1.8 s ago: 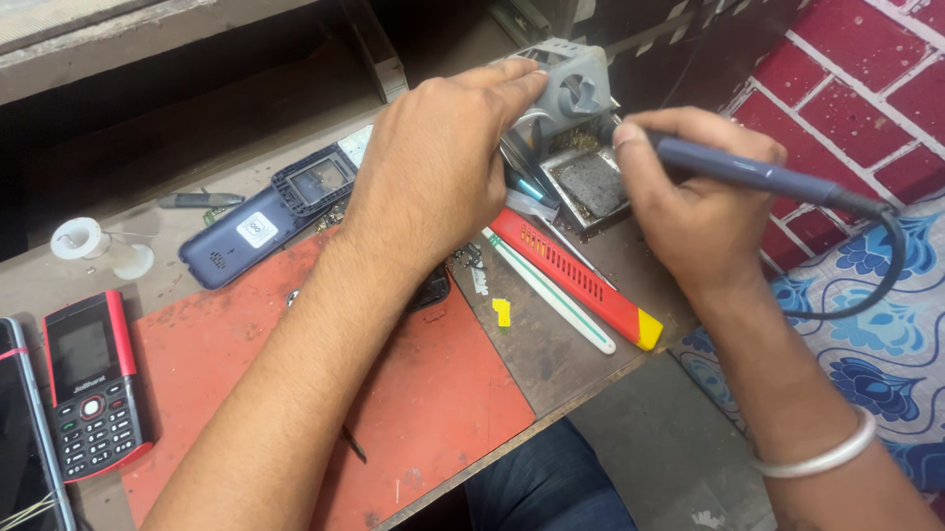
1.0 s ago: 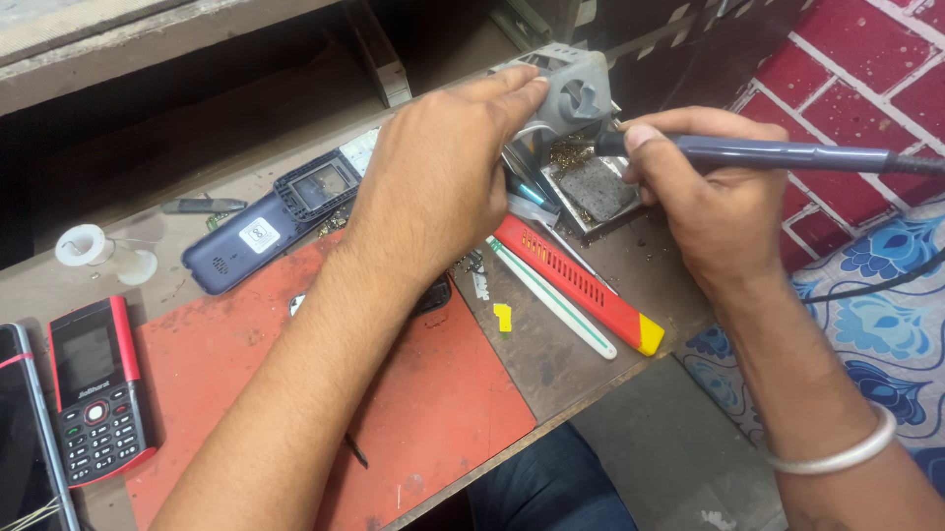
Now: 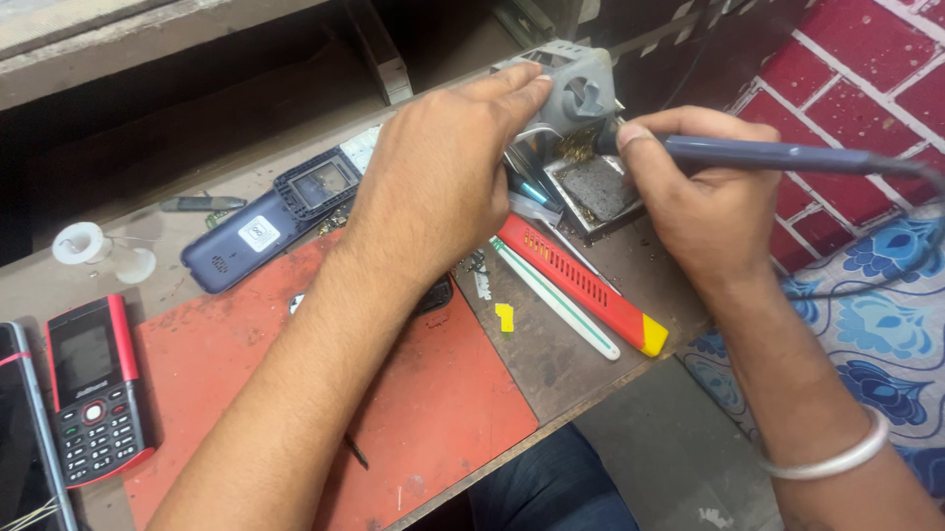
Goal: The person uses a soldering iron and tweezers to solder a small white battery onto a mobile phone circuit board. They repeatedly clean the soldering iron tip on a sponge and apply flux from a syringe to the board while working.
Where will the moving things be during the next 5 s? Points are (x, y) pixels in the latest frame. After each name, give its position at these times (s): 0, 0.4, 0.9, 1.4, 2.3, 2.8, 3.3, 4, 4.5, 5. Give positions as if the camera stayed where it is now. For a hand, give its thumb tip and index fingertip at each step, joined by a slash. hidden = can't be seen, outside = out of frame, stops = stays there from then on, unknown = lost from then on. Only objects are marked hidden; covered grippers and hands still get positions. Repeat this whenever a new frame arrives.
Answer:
blue-grey soldering iron: (723, 152) (733, 143) (726, 149) (728, 150) (729, 151) (817, 147) (800, 173) (664, 190) (568, 246) (562, 274)
curved metal tweezers: (529, 133) (529, 134) (528, 137) (528, 140) (525, 144) (524, 147) (397, 133) (283, 246) hidden hidden
left hand: (481, 149)/(545, 74) (480, 152)/(544, 77) (480, 156)/(543, 80) (480, 159)/(543, 81) (479, 165)/(541, 83) (473, 166)/(540, 87) (398, 181)/(423, 30) (275, 270)/(294, 220) (304, 298)/(330, 248) (340, 361)/(352, 318)
right hand: (633, 127)/(628, 126) (638, 128)/(627, 127) (632, 127)/(621, 127) (634, 133)/(624, 128) (633, 133)/(620, 132) (757, 117)/(743, 135) (755, 115)/(709, 151) (614, 167)/(566, 174) (478, 241)/(470, 220) (469, 273)/(468, 243)

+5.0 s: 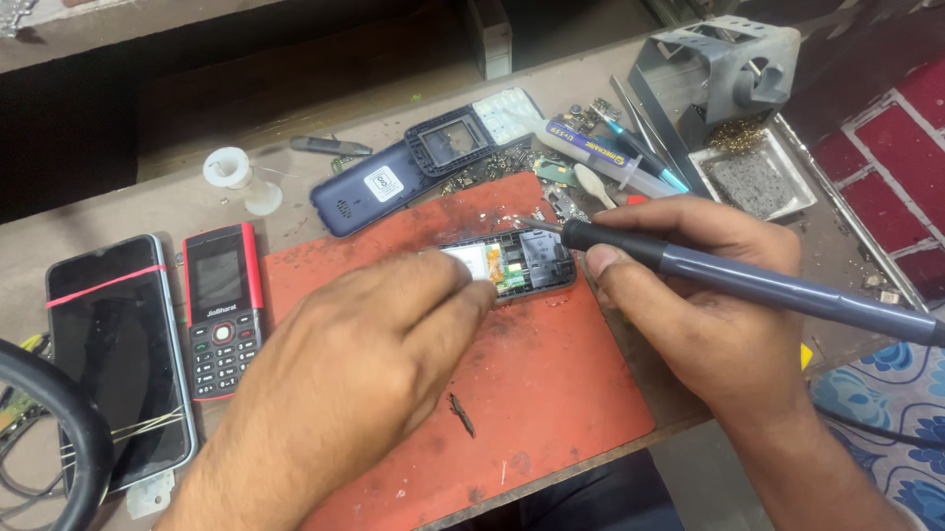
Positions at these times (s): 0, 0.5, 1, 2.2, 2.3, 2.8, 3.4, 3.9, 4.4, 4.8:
blue-grey soldering iron: (716, 271) (714, 278) (711, 302) (705, 314) stops
right hand: (600, 255)/(601, 222) (593, 260)/(598, 224) (592, 289)/(587, 261) (586, 291)/(583, 266) (584, 289)/(581, 264) (585, 292)/(582, 267) (585, 290)/(583, 267) (586, 297)/(582, 268) stops

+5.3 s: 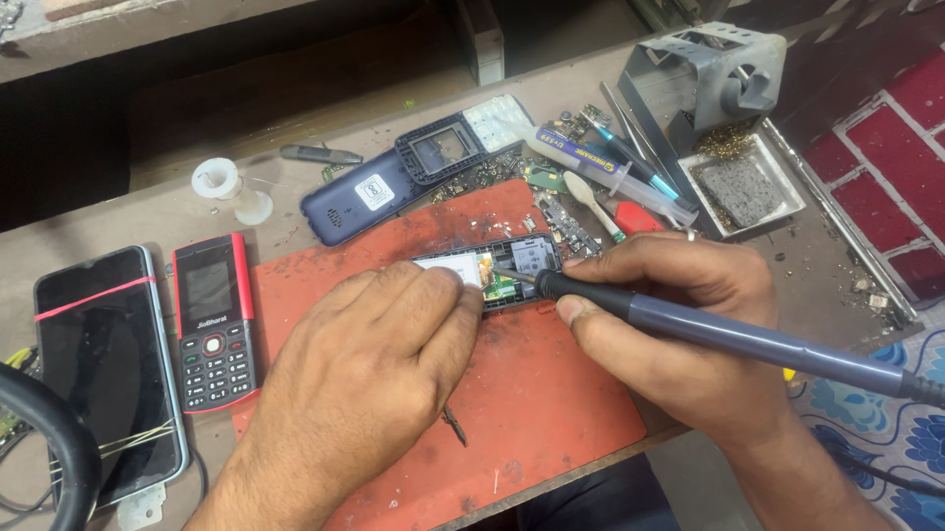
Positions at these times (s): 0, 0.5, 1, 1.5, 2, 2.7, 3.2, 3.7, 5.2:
blue-grey soldering iron: (697, 324) (697, 325) (698, 325) (765, 294) (839, 277) (843, 287) (767, 293) (740, 293) (752, 290)
flux syringe with blue label: (602, 170) (602, 170) (602, 170) (602, 170) (620, 176) (479, 49) (422, 148) (430, 156) (428, 154)
curved metal tweezers: hidden hidden hidden hidden hidden (425, 107) (388, 197) (393, 212) (396, 207)
left hand: (455, 333)/(466, 297) (455, 336)/(466, 297) (457, 337)/(468, 298) (410, 284)/(449, 207) (581, 160)/(612, 155) (454, 124)/(447, 10) (427, 198)/outside (434, 201)/(321, 34) (436, 197)/(330, 7)
right hand: (579, 308)/(573, 275) (578, 308)/(573, 273) (579, 308)/(575, 277) (663, 239)/(662, 206) (789, 200)/(775, 182) (791, 207)/(770, 187) (678, 230)/(668, 202) (650, 233)/(641, 202) (671, 223)/(658, 196)

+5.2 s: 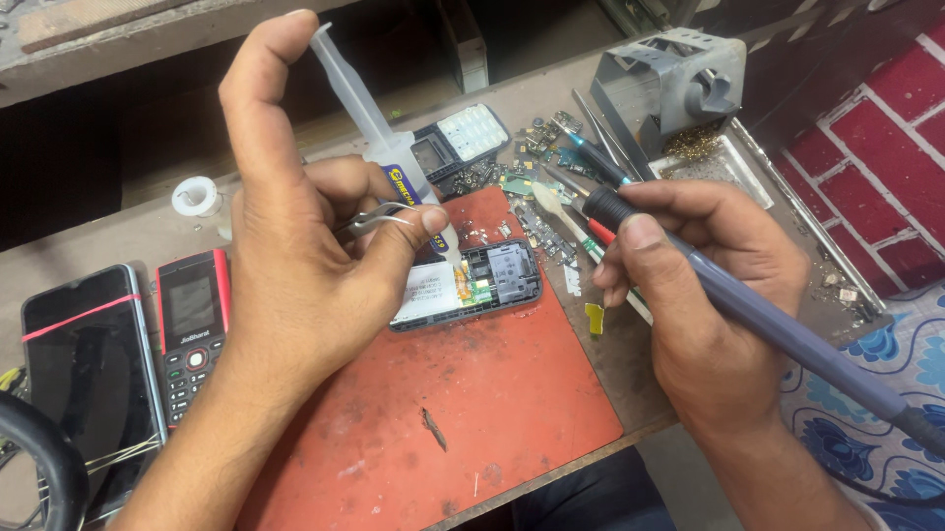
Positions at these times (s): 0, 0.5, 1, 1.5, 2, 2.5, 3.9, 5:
blue-grey soldering iron: (721, 289) (789, 293) (874, 298) (903, 299) (886, 263) (806, 259) (710, 266) (682, 279)
flux syringe with blue label: (396, 165) (448, 107) (638, 103) (613, 154) (585, 156) stops
curved metal tweezers: (366, 218) (429, 178) (448, 69) (450, 54) (568, 61) (374, 203) (425, 286) (425, 290)
left hand: (408, 206)/(289, 26) (452, 166)/outside (558, 124)/(672, 25) (554, 134)/(594, 130) (492, 131)/(577, 42) (396, 220)/(401, 195) (428, 331)/(427, 301) (421, 328)/(420, 299)
right hand: (640, 225)/(627, 198) (733, 209)/(728, 182) (840, 213)/(876, 168) (929, 224)/(871, 196) (857, 198)/(796, 196) (741, 210)/(714, 204) (601, 238)/(595, 231) (562, 254)/(560, 239)

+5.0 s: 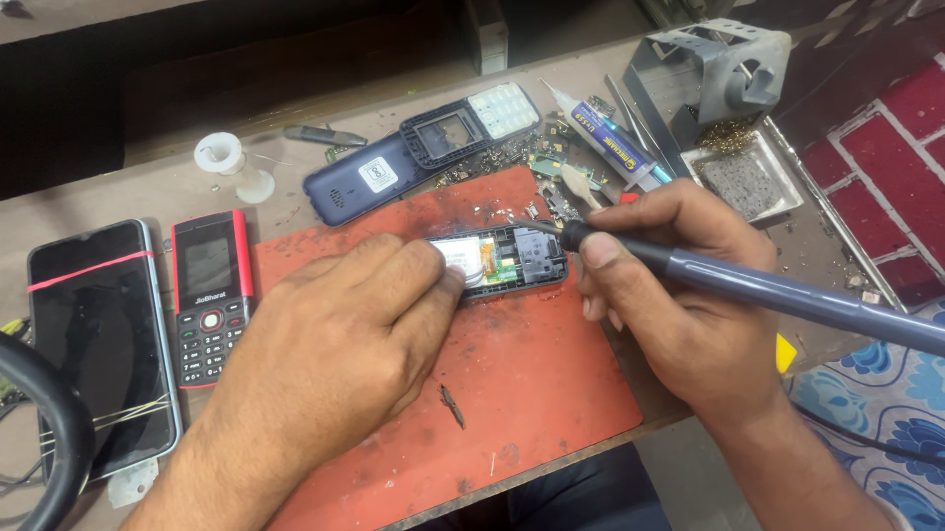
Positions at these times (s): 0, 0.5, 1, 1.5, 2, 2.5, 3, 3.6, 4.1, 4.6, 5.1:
blue-grey soldering iron: (721, 276) (694, 236) (711, 236) (712, 238) (701, 277) stops
curved metal tweezers: (450, 271) (461, 267) (465, 285) (468, 284) hidden hidden hidden hidden hidden hidden hidden
left hand: (444, 310)/(445, 280) (433, 305)/(434, 282) (447, 307)/(433, 300) (453, 307)/(443, 297) (456, 320)/(449, 307) (458, 321)/(448, 306) (460, 322)/(457, 299) (464, 320)/(461, 297) (460, 322)/(457, 296) stops
right hand: (596, 243)/(593, 228) (570, 214)/(563, 201) (595, 224)/(597, 219) (599, 226)/(598, 219) (575, 262)/(573, 240) (572, 274)/(574, 259) (574, 272)/(575, 261) (572, 270)/(573, 260) stops

